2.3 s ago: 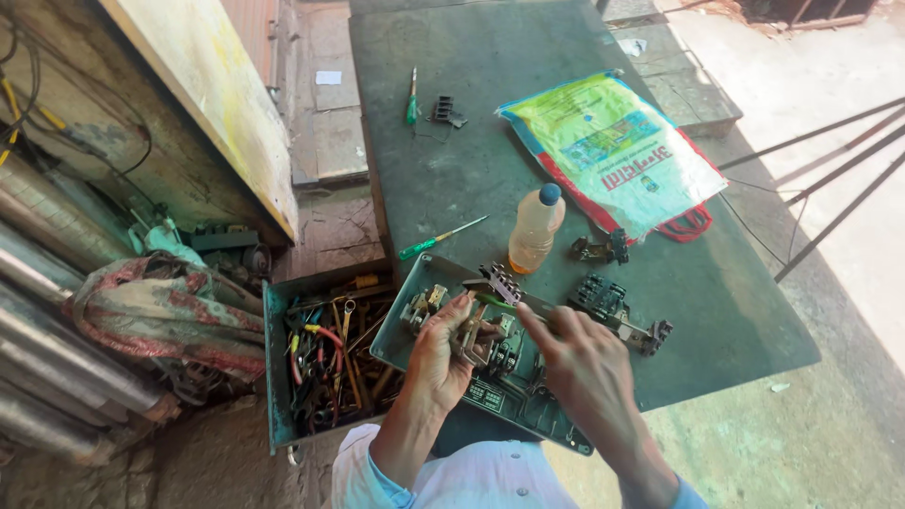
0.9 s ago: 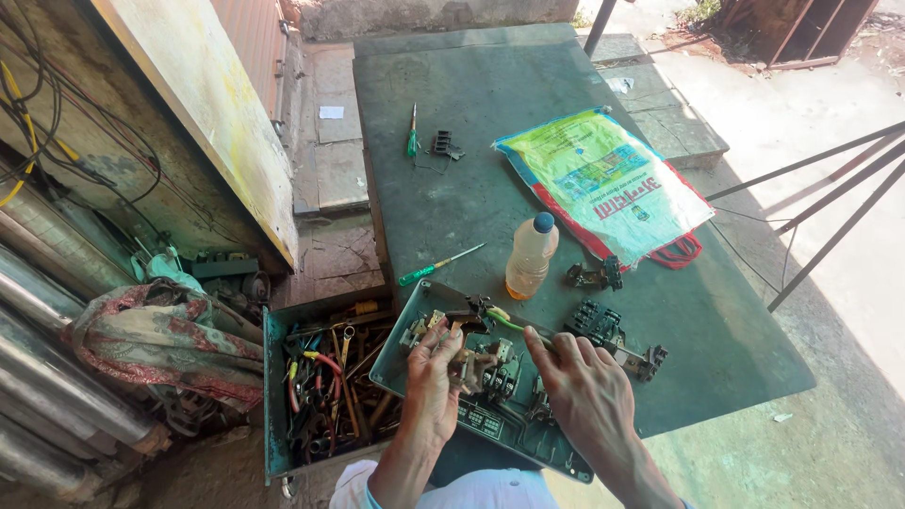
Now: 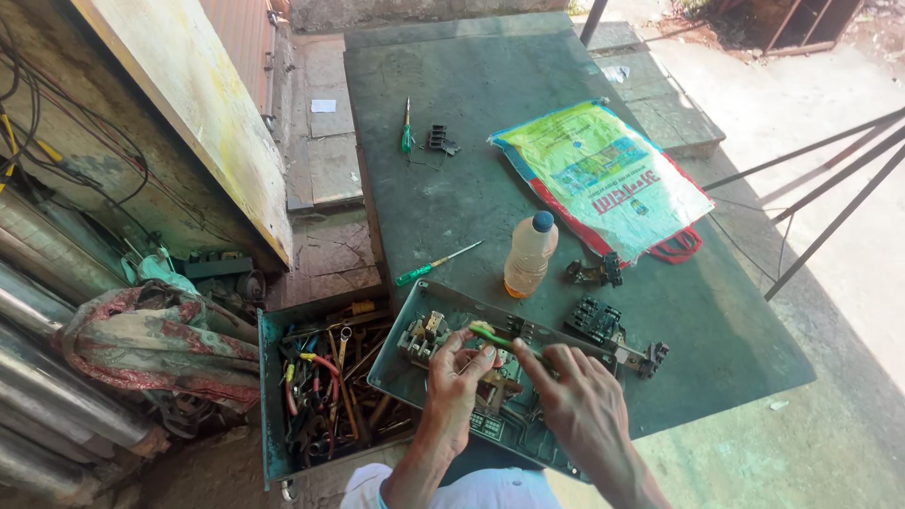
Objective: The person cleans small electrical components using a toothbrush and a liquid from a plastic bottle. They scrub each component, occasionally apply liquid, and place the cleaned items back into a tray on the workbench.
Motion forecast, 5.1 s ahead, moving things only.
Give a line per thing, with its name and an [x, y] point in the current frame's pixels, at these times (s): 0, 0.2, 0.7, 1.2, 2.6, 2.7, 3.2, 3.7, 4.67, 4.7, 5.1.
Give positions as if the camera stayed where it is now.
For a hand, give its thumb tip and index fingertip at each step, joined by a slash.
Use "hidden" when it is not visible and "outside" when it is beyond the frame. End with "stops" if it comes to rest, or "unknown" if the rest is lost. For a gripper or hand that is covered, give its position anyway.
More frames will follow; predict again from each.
green toothbrush: [509, 345] [537, 350] [510, 335] [553, 347] [519, 363] [499, 350] [520, 373] [504, 360] [513, 349] stops
black contact carrier with metal core: [485, 349] [483, 333] [492, 332] [481, 324] [475, 319] [471, 315] [488, 299] [493, 306] [475, 301] [475, 302] [452, 299]
left hand: [486, 347]/[484, 327] [480, 342]/[470, 317] [488, 341]/[478, 309] [472, 329]/[466, 305] [464, 323]/[458, 293] [461, 321]/[453, 289] [479, 325]/[464, 280] [488, 331]/[467, 285] [484, 329]/[468, 311] [486, 330]/[469, 313] [465, 314]/[480, 309]
right hand: [563, 394]/[523, 349] [579, 396]/[536, 342] [566, 396]/[533, 349] [583, 390]/[557, 350] [546, 389]/[522, 350] [546, 395]/[521, 352] [541, 415]/[518, 370] [535, 417]/[511, 354] [539, 388]/[522, 344] stops

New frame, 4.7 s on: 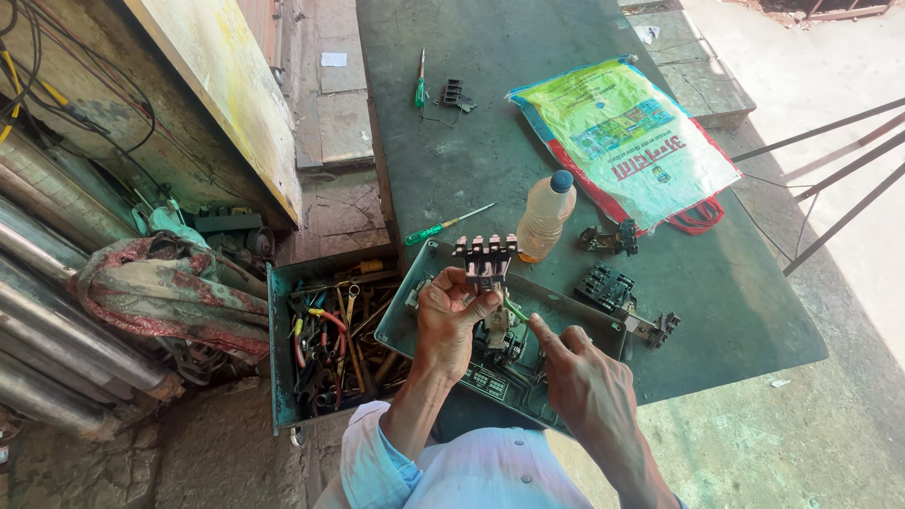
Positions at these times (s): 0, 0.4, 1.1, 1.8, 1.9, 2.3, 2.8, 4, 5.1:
green toothbrush: [523, 317] [520, 313] [511, 346] [517, 349] [516, 317] [507, 321] [505, 301] [508, 307] [520, 332]
black contact carrier with metal core: [486, 270] [462, 266] [468, 271] [474, 270] [470, 264] [470, 267] [471, 271] [479, 272] [492, 283]
left hand: [497, 298]/[479, 281] [475, 281]/[491, 277] [473, 283]/[494, 287] [478, 276]/[497, 282] [479, 276]/[494, 277] [483, 280]/[495, 267] [480, 286]/[491, 262] [490, 295]/[497, 282] [502, 302]/[506, 282]
right hand: [548, 357]/[533, 314] [550, 354]/[531, 313] [547, 371]/[519, 334] [565, 384]/[525, 333] [563, 374]/[529, 323] [543, 368]/[521, 318] [537, 369]/[518, 313] [561, 370]/[531, 313] [552, 380]/[526, 331]

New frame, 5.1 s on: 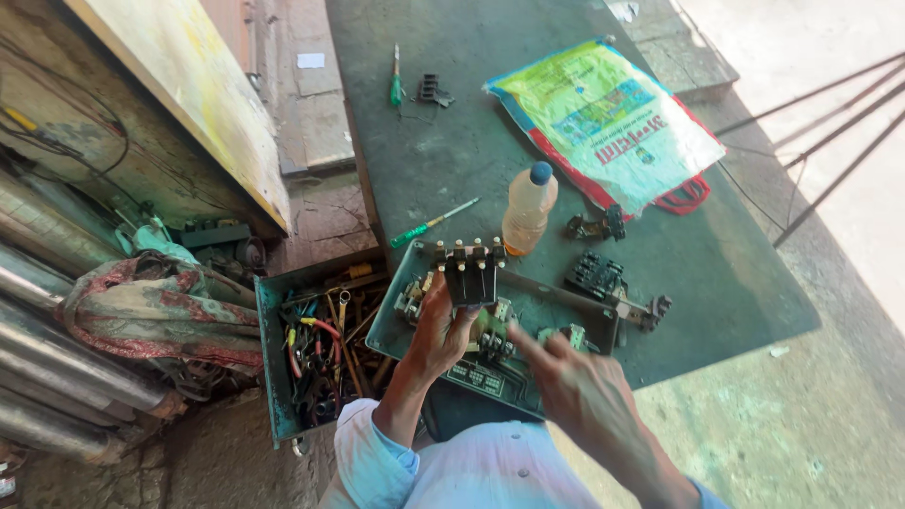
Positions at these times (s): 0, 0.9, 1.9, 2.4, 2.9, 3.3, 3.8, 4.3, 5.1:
green toothbrush: [503, 327] [511, 335] [492, 340] [485, 325] [499, 315] [544, 303] [498, 325] [532, 318] [501, 301]
black contact carrier with metal core: [471, 279] [474, 259] [430, 242] [436, 253] [423, 242] [427, 248] [499, 285] [471, 265] [465, 278]
left hand: [483, 297]/[486, 276] [479, 290]/[491, 278] [458, 270]/[462, 264] [465, 277]/[466, 272] [449, 271]/[457, 265] [454, 278]/[462, 268] [501, 328]/[503, 310] [479, 304]/[484, 301] [456, 274]/[469, 283]
right hand: [540, 372]/[509, 325] [541, 364]/[517, 323] [527, 390]/[501, 327] [520, 390]/[496, 327] [550, 370]/[526, 319] [571, 343]/[545, 298] [560, 352]/[517, 319] [567, 341]/[530, 309] [560, 342]/[527, 306]

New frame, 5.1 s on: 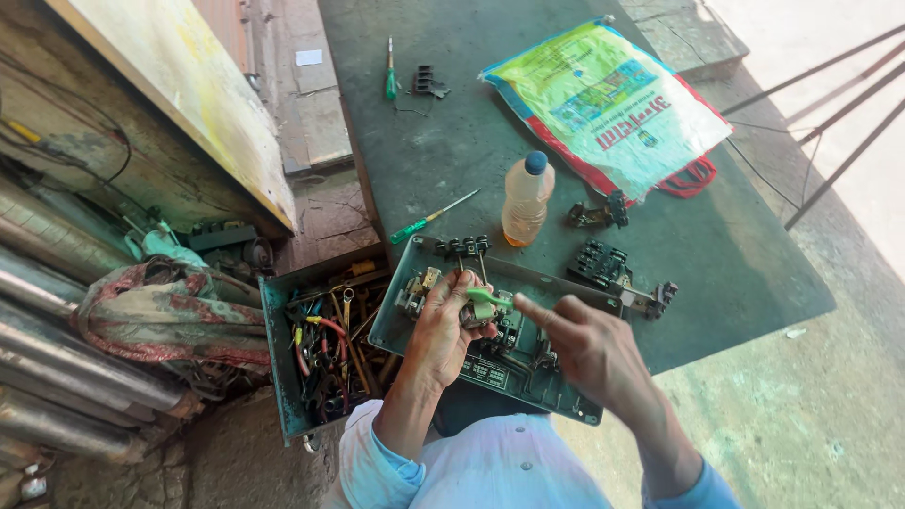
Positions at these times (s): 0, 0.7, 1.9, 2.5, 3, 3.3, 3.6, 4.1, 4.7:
green toothbrush: [506, 303] [557, 301] [512, 328] [533, 336] [530, 329] [519, 327] [516, 336] [534, 329] [558, 317]
black contact carrier with metal core: [471, 280] [474, 291] [485, 292] [491, 304] [483, 316] [488, 309] [491, 305] [487, 315] [488, 319]
left hand: [462, 277]/[475, 285] [472, 285]/[483, 296] [478, 294]/[490, 302] [482, 303]/[493, 312] [478, 304]/[487, 310] [481, 304]/[489, 311] [481, 305]/[489, 311] [480, 307]/[486, 313] [467, 307]/[490, 320]
right hand: [567, 344]/[532, 307] [583, 339]/[552, 307] [562, 361]/[531, 327] [580, 352]/[548, 332] [574, 350]/[541, 326] [570, 351]/[537, 325] [578, 357]/[542, 330] [574, 353]/[544, 327] [591, 347]/[571, 315]

